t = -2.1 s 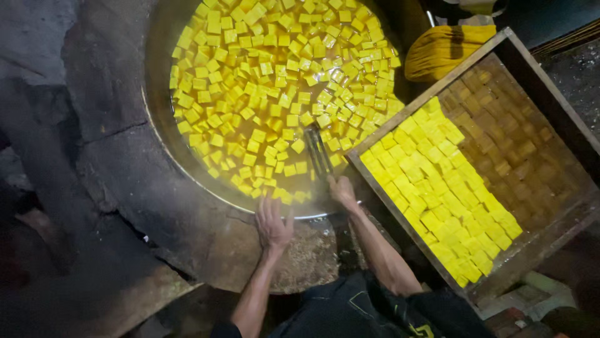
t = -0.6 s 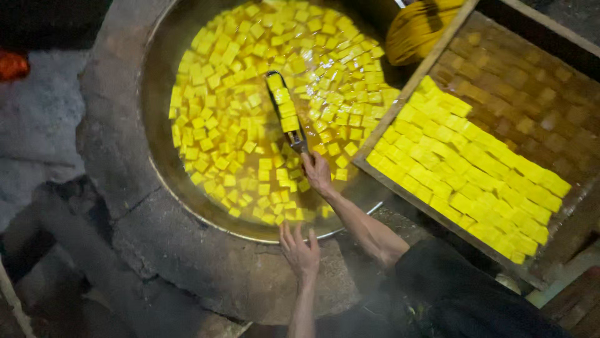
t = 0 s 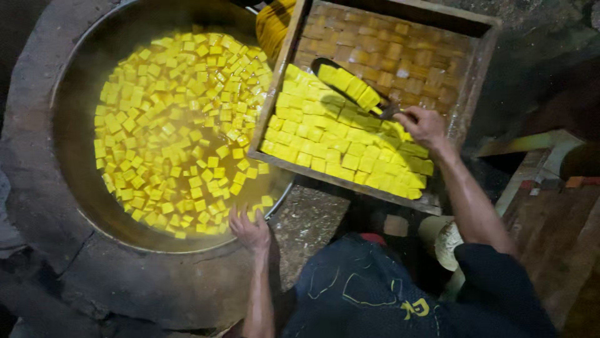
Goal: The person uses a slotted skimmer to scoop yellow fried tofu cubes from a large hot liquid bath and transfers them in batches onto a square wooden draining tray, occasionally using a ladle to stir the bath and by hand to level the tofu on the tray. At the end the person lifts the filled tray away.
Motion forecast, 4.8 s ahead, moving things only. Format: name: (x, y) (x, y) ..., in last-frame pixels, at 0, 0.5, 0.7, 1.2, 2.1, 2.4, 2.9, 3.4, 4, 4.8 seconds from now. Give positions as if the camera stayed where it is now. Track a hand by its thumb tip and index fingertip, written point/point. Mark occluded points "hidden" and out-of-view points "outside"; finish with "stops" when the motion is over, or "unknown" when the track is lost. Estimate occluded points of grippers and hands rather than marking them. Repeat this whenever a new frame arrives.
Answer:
black slotted skimmer: (361, 94) (387, 76) (382, 91) (363, 85) (218, 153) (212, 148) (197, 138) (227, 152) (180, 120) (431, 94)
batch of yellow tofu cubes: hidden hidden hidden hidden hidden hidden (188, 126) (232, 151) (181, 112) (421, 86)
left hand: (259, 211)/(245, 204) (275, 220)/(264, 213) (282, 222)/(270, 215) (284, 201)/(269, 193) (263, 222)/(249, 217) (263, 222)/(250, 217) (263, 223)/(249, 218) (263, 222)/(250, 217) (259, 221)/(246, 216) (289, 190)/(280, 182)
right hand: (395, 117)/(401, 115) (410, 109)/(418, 104) (412, 117)/(419, 112) (390, 134)/(390, 130) (228, 167)/(240, 164) (224, 161)/(238, 162) (210, 150)/(221, 152) (246, 169)/(254, 176) (208, 147)/(214, 152) (469, 117)/(479, 115)

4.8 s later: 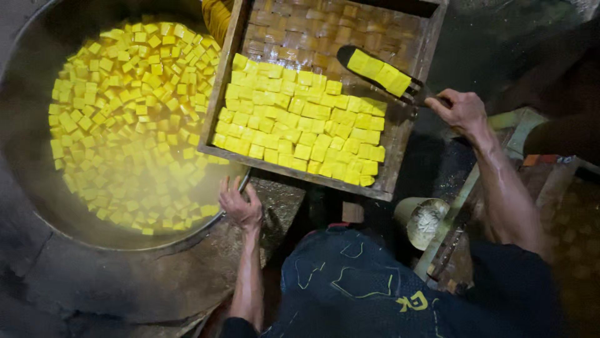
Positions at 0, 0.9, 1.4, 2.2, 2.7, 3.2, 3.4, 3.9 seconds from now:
black slotted skimmer: (389, 80) (474, 179) (454, 167) (186, 160) (190, 173) (158, 131) (184, 154) (191, 167)
batch of yellow tofu cubes: (379, 72) (353, 90) (359, 93) hidden hidden hidden hidden hidden
left hand: (248, 185)/(237, 178) (393, 94)/(401, 81) (377, 111)/(384, 89) (206, 214)/(189, 212) (222, 218)/(206, 214) (227, 221)/(216, 218) stops
right hand: (426, 103)/(437, 100) (470, 215)/(461, 222) (454, 207)/(445, 213) (234, 176)/(242, 181) (194, 184)/(208, 191) (178, 159)/(188, 162) (209, 175)/(218, 179) (199, 178)/(211, 178)

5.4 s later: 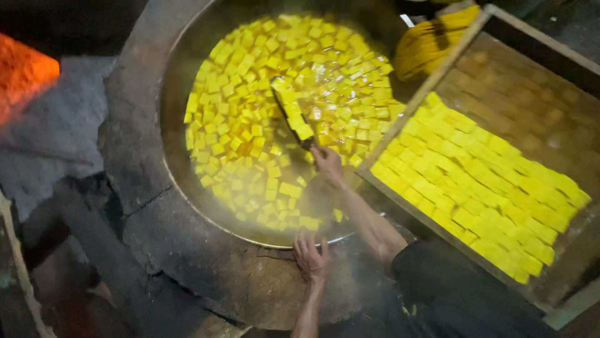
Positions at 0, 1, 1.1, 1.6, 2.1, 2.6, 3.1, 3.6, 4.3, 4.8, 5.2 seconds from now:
black slotted skimmer: (295, 117) (491, 99) (487, 105) outside outside outside (534, 217) (536, 222) (523, 210) (530, 209) (530, 209)
square wooden draining tray: (506, 158) (506, 158) (506, 158) (506, 158) (493, 160) (496, 172) (514, 166) stops
batch of yellow tofu cubes: (292, 110) (596, 123) outside outside outside outside hidden hidden hidden hidden hidden
left hand: (323, 237)/(312, 229) (383, 246)/(374, 232) (378, 252)/(368, 239) (378, 191)/(355, 178) (383, 142)/(365, 143) (382, 142)/(365, 134) (431, 195)/(426, 176) (503, 268)/(503, 252) (381, 258)/(371, 249) (395, 205)/(392, 185) (217, 210)/(197, 209)
right hand: (309, 145)/(311, 150) (498, 134)/(512, 130) (499, 138)/(512, 134) (590, 232)/(595, 232) (555, 254)/(538, 253) (556, 281)/(559, 292) (514, 261)/(528, 258) outside (522, 262)/(520, 249) (446, 78)/(454, 57) outside

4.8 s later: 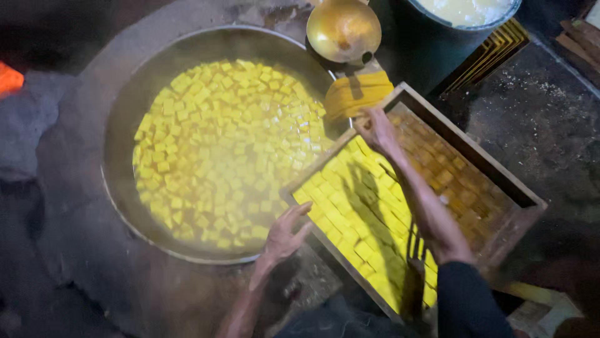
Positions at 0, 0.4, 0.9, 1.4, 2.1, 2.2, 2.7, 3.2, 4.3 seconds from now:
large round metal ladle: (343, 30) (343, 30) (324, 51) (220, 182) (221, 151) (212, 134) (236, 211) (262, 106) (371, 64)
left hand: (305, 225)/(304, 207) (148, 223)/(127, 220) (242, 261)/(231, 252) (242, 259)/(229, 249) (241, 262)/(229, 251) (242, 261)/(231, 250) (242, 259)/(224, 249) (240, 261)/(224, 250) (245, 244)/(229, 234)
right hand: (355, 126)/(363, 112) (355, 61)/(361, 44) (337, 96)/(347, 88) (262, 201)/(263, 207) (226, 168)/(236, 150) (226, 164)/(237, 152) (252, 210)/(256, 219) (281, 127)/(285, 129) (437, 247)/(456, 247)

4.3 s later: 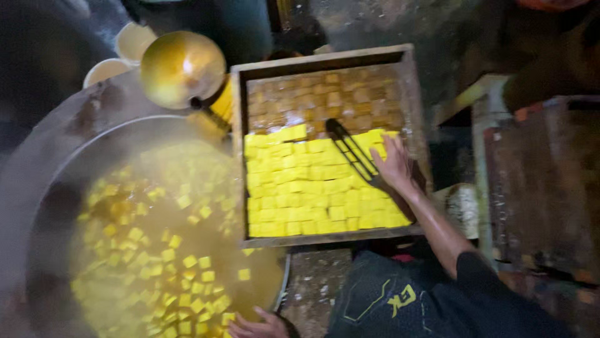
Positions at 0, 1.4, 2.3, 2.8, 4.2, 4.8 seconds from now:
black slotted skimmer: (361, 161) (238, 268) (193, 251) (192, 244) (179, 246) (242, 160)
batch of yellow tofu cubes: hidden hidden (176, 247) (172, 241) (168, 241) (231, 158)
left hand: (254, 303)/(234, 312) (264, 312)/(241, 324) (273, 311)/(250, 321) (273, 310)/(252, 320) (270, 314)/(250, 323) (265, 317)/(244, 326)
right hand: (370, 150)/(381, 135) (262, 265)/(274, 255) (206, 261)/(216, 250) (222, 257)/(231, 251) (192, 258)/(202, 250) (295, 173)/(295, 172)

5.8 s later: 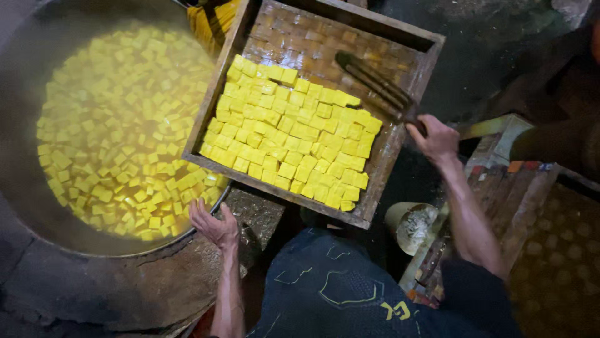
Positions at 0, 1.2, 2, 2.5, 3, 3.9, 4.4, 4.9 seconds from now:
black slotted skimmer: (382, 89) (164, 171) (137, 149) (279, 103) (427, 107) (478, 180) (262, 115) (195, 176)
batch of yellow tofu cubes: hidden hidden (123, 133) (256, 74) (383, 104) hidden hidden hidden
left hand: (224, 206)/(201, 199) (192, 219)/(172, 215) (200, 220)/(184, 217) (194, 219)/(179, 215) (269, 156)/(258, 144) (336, 72)/(327, 53) (220, 162)/(212, 159) (195, 213)/(177, 211)
right hand: (408, 127)/(416, 122) (203, 183)/(214, 191) (165, 163)/(175, 167) (325, 141)/(325, 145) (454, 141)/(472, 139) (482, 223)/(480, 228) (301, 156)/(302, 158) (208, 185)/(222, 192)

